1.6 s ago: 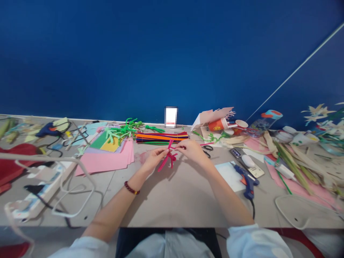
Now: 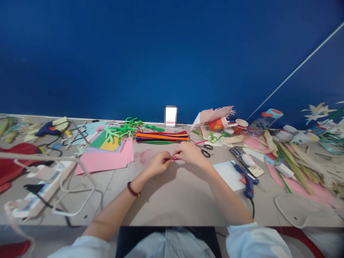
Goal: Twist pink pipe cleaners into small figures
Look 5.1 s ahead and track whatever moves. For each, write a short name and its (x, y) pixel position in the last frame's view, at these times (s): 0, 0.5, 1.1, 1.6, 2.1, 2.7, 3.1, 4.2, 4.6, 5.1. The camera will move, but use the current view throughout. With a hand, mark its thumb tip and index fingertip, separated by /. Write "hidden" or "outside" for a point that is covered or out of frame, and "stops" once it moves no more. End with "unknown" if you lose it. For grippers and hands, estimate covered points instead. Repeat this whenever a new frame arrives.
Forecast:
pink pipe cleaner figure: (173, 158) (164, 153) (173, 156) (166, 154) (166, 154) (174, 158) (166, 156) (164, 154) (169, 165) (171, 162)
left hand: (172, 160)/(173, 162) (167, 150)/(166, 151) (173, 159)/(172, 161) (168, 153)/(167, 155) (167, 148)/(170, 151) (172, 157)/(171, 159) (166, 150)/(166, 150) (163, 146)/(161, 148) (171, 157)/(169, 158) (173, 155)/(172, 156)
right hand: (175, 155)/(174, 159) (171, 153)/(170, 156) (174, 150)/(174, 154) (174, 149)/(172, 152) (174, 146)/(174, 149) (174, 147)/(175, 151) (165, 152)/(169, 154) (169, 151)/(170, 155) (174, 147)/(175, 150) (177, 147)/(176, 150)

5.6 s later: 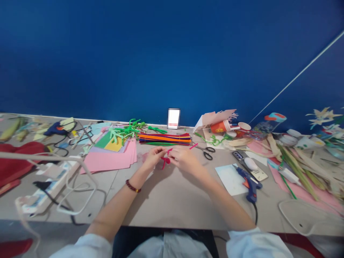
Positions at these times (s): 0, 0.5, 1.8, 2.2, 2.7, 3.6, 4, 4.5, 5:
pink pipe cleaner figure: (166, 158) (168, 157) (170, 158) (174, 161) (166, 154) (168, 152) (168, 151) (167, 157) (165, 162)
left hand: (169, 151)/(167, 153) (169, 150)/(166, 154) (170, 151)/(171, 155) (174, 156)/(172, 162) (166, 148)/(164, 153) (167, 147)/(166, 145) (167, 147)/(166, 146) (165, 148)/(166, 149) (169, 151)/(169, 152)
right hand: (170, 157)/(171, 159) (175, 149)/(174, 152) (177, 148)/(176, 150) (177, 150)/(176, 153) (171, 152)/(171, 155) (174, 146)/(173, 149) (174, 147)/(173, 149) (172, 148)/(172, 150) (170, 149)/(170, 152)

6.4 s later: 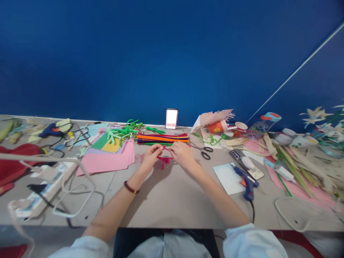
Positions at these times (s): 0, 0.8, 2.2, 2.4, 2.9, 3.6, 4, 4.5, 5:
pink pipe cleaner figure: (163, 158) (165, 161) (165, 170) (164, 169) (167, 165) (165, 171) (167, 165) (167, 166) (168, 163)
left hand: (164, 148)/(162, 151) (165, 149)/(164, 153) (173, 157)/(170, 161) (171, 154)/(168, 159) (167, 151)/(165, 155) (171, 157)/(171, 161) (170, 154)/(172, 157) (169, 155)/(171, 157) (167, 151)/(167, 156)
right hand: (169, 150)/(169, 152) (170, 149)/(170, 151) (174, 150)/(174, 154) (172, 152)/(174, 156) (171, 153)/(170, 156) (173, 153)/(175, 156) (176, 148)/(176, 150) (172, 152)/(173, 156) (172, 151)/(170, 154)

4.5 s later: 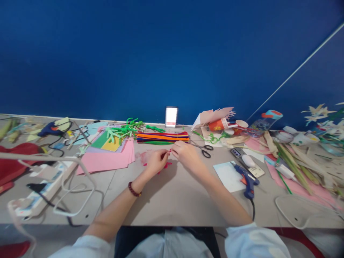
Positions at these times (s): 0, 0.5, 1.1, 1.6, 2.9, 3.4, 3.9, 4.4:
pink pipe cleaner figure: (167, 164) (168, 162) (165, 168) (167, 162) (168, 169) (170, 160) (174, 158) (165, 156)
left hand: (169, 154)/(171, 156) (167, 149)/(167, 154) (171, 156)/(170, 160) (168, 150)/(167, 156) (173, 156)/(171, 163) (171, 151)/(171, 153) (174, 160)/(175, 164) (167, 148)/(167, 150)
right hand: (172, 150)/(174, 154) (172, 149)/(170, 153) (173, 154)/(175, 158) (174, 151)/(171, 155) (174, 149)/(172, 153) (177, 143)/(176, 146) (175, 151)/(175, 154) (171, 151)/(170, 154)

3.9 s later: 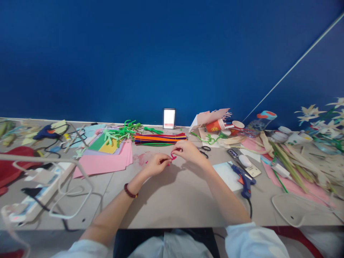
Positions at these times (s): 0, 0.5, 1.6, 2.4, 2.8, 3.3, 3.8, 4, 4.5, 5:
pink pipe cleaner figure: (171, 159) (163, 157) (165, 159) (168, 154) (171, 161) (168, 157) (169, 159) (168, 169) (162, 165) (164, 162)
left hand: (172, 161)/(173, 166) (164, 150)/(165, 152) (167, 153)/(168, 157) (169, 152)/(167, 152) (170, 157)/(171, 159) (166, 156)/(168, 157) (166, 153)/(166, 156) (171, 163)/(171, 167) (167, 155)/(167, 158) (163, 150)/(162, 153)
right hand: (173, 152)/(173, 156) (169, 153)/(168, 156) (170, 157)/(170, 160) (176, 149)/(174, 151) (174, 154)/(172, 158) (174, 155)/(174, 160) (171, 154)/(167, 157) (173, 160)/(171, 163) (168, 155)/(171, 157) (164, 152)/(164, 153)

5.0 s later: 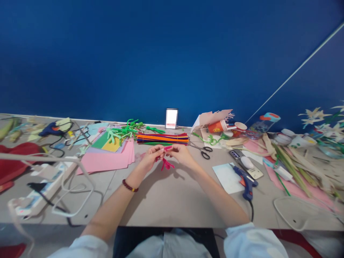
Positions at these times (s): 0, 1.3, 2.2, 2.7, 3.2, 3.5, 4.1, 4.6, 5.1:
pink pipe cleaner figure: (166, 161) (167, 159) (168, 148) (167, 154) (169, 156) (168, 160) (155, 160) (167, 153) (159, 151)
left hand: (165, 149)/(164, 152) (169, 152)/(169, 154) (164, 151)/(166, 149) (166, 148)/(165, 152) (167, 150)/(166, 148) (165, 151)/(167, 151) (166, 152)/(165, 159) (170, 155)/(170, 148) (165, 149)/(165, 150)
right hand: (166, 152)/(166, 153) (171, 150)/(168, 152) (166, 152)/(167, 147) (169, 149)/(165, 150) (169, 148)/(169, 148) (168, 148)/(169, 148) (169, 149)/(168, 152) (170, 145)/(173, 150) (166, 149)/(168, 149)

